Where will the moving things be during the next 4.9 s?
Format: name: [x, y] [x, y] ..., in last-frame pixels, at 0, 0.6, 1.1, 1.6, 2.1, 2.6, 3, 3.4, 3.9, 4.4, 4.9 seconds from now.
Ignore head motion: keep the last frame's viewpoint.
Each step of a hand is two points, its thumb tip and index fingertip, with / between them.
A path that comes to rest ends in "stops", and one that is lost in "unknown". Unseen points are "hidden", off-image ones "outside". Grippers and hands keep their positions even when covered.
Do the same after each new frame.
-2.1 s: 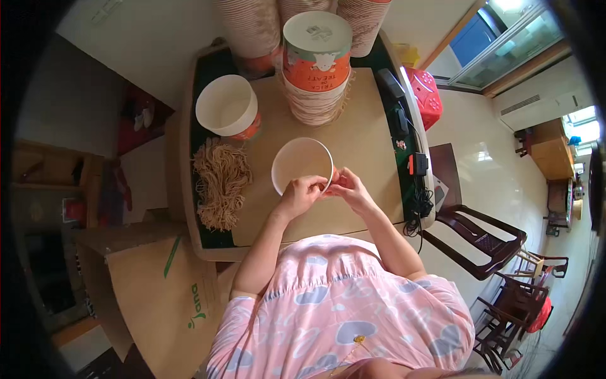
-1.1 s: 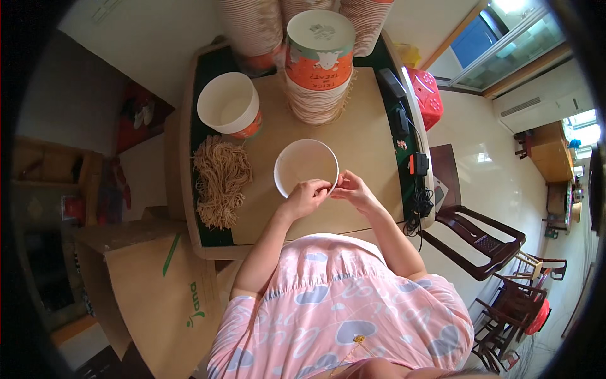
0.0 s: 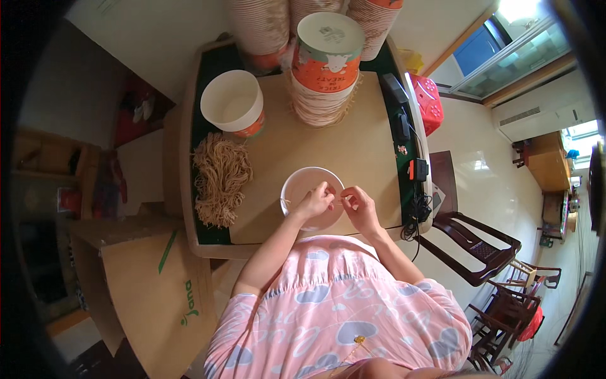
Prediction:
left hand: [332, 195]/[331, 193] [329, 204]/[327, 203] [329, 208]/[330, 210] [339, 200]/[341, 208] [343, 206]/[339, 213] [342, 209]/[340, 208] stops
right hand: [344, 200]/[345, 195] [350, 201]/[352, 196] [338, 213]/[336, 206] [343, 210]/[343, 207] [343, 212]/[343, 210] [346, 203]/[348, 202] [347, 208]/[346, 206] stops

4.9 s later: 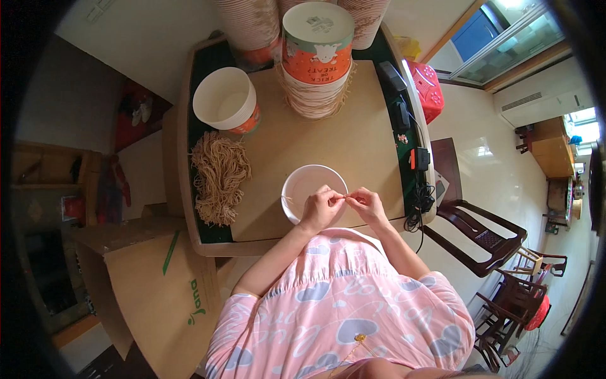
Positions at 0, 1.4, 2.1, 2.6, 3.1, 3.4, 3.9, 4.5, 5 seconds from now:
orange Halloween paper bucket: [313, 193] [310, 193] [311, 191] [314, 189] [315, 190] [315, 190] [315, 188] [312, 197] [319, 212]
piece of tan twine: [345, 197] [334, 195] [332, 194] [331, 197] [330, 195] [333, 197] [333, 193] [344, 199] [334, 190]
left hand: [341, 200]/[339, 199] [330, 193]/[333, 192] [328, 196]/[330, 192] [325, 192]/[328, 194] [326, 193]/[328, 195] [330, 196]/[332, 198] [329, 193]/[331, 195] [341, 203]/[342, 208] [315, 203]/[321, 196]
right hand: [346, 200]/[347, 200] [335, 200]/[339, 195] [336, 198]/[334, 195] [336, 201]/[337, 197] [337, 200]/[335, 196] [338, 200]/[337, 197] [339, 199]/[339, 195] [347, 199]/[350, 196] [338, 190]/[336, 185]

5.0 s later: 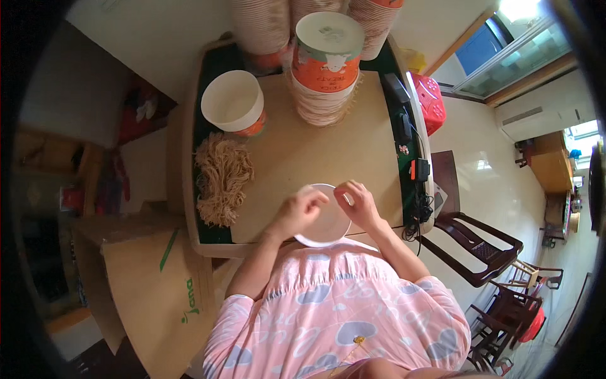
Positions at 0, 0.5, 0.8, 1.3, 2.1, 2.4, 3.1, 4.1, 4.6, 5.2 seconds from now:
orange Halloween paper bucket: [320, 217] [317, 222] [319, 223] [326, 221] [351, 100] [351, 11] [328, 49] stops
orange Halloween paper bucket: [233, 102] [233, 102] [233, 102] [233, 102] [233, 102] [233, 102] [233, 102] [231, 101] [233, 101] [223, 89]
left hand: [318, 208]/[323, 201] [294, 196]/[295, 196] [297, 200]/[298, 201] [292, 219]/[300, 216] [278, 115]/[284, 74] [294, 14]/outside [266, 109]/[256, 93] [206, 108]/[202, 110] [206, 109]/[202, 110] [196, 102]/[192, 101]
right hand: [340, 196]/[339, 192] [332, 198]/[330, 194] [339, 194]/[333, 194] [349, 205]/[344, 210] [390, 112]/[388, 92] [384, 25]/[385, 10] [368, 111]/[365, 101] [263, 95]/[261, 92] [258, 92]/[256, 92] [252, 78]/[249, 72]

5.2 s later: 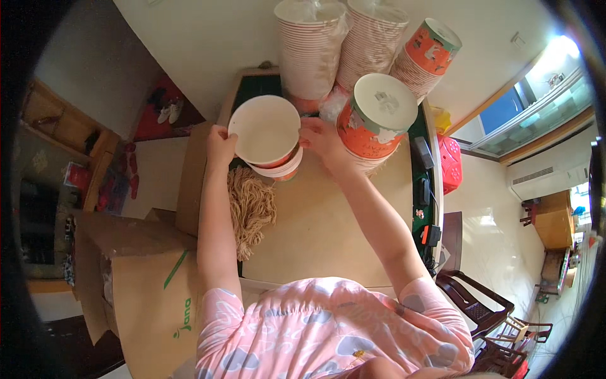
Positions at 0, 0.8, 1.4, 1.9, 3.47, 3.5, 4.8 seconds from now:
orange Halloween paper bucket: [266, 132] [346, 232] stops
piece of tan twine: hidden hidden [317, 281] [326, 270] [355, 273] [355, 273] [341, 266]
left hand: [235, 135]/[230, 132] [252, 209]/[247, 207] [318, 284]/[316, 283] [322, 289]/[320, 288] [359, 250]/[359, 248] [359, 249]/[359, 248] [354, 237]/[356, 238]
right hand: [298, 129]/[296, 121] [370, 238]/[374, 224] [322, 272]/[316, 273] [352, 264]/[341, 266] [363, 253]/[361, 250] stops

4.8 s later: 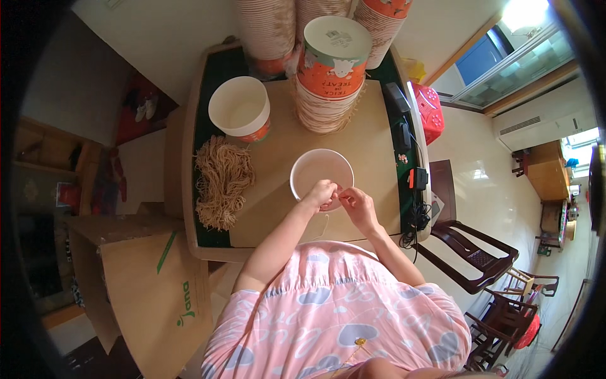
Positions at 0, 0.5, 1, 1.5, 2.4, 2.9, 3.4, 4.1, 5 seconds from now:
piece of tan twine: [327, 219] [322, 220] [322, 222] [321, 226] [321, 226] [341, 195] [320, 223] stops
left hand: [335, 188]/[338, 189] [343, 191]/[339, 199] [344, 195]/[342, 196] [343, 201]/[342, 199] [341, 195]/[339, 194] [341, 198]/[339, 197] [337, 196]/[336, 196] [331, 194]/[332, 194] [336, 197]/[335, 195]
right hand: [342, 200]/[342, 195] [340, 202]/[340, 199] [349, 194]/[351, 192] [348, 197]/[353, 186] [347, 195]/[353, 185] [348, 196]/[353, 184] [346, 200]/[347, 196] [342, 202]/[341, 198] [340, 202]/[341, 199]

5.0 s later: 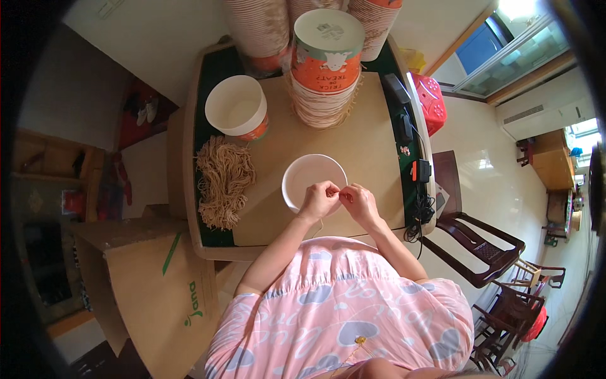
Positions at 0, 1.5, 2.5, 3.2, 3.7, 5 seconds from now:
orange Halloween paper bucket: [314, 183] [312, 182] [312, 181] [315, 161] [315, 161] [304, 197]
piece of tan twine: [321, 222] [314, 223] [346, 200] [312, 154] [303, 177] hidden
left hand: [337, 193]/[336, 191] [330, 190]/[332, 193] [339, 212]/[342, 208] [288, 186]/[295, 164] [311, 193]/[310, 195] [330, 223]/[324, 218]
right hand: [341, 197]/[343, 195] [337, 196]/[338, 195] [347, 191]/[344, 188] [304, 202]/[296, 186] [342, 184]/[337, 175] [372, 249]/[370, 239]

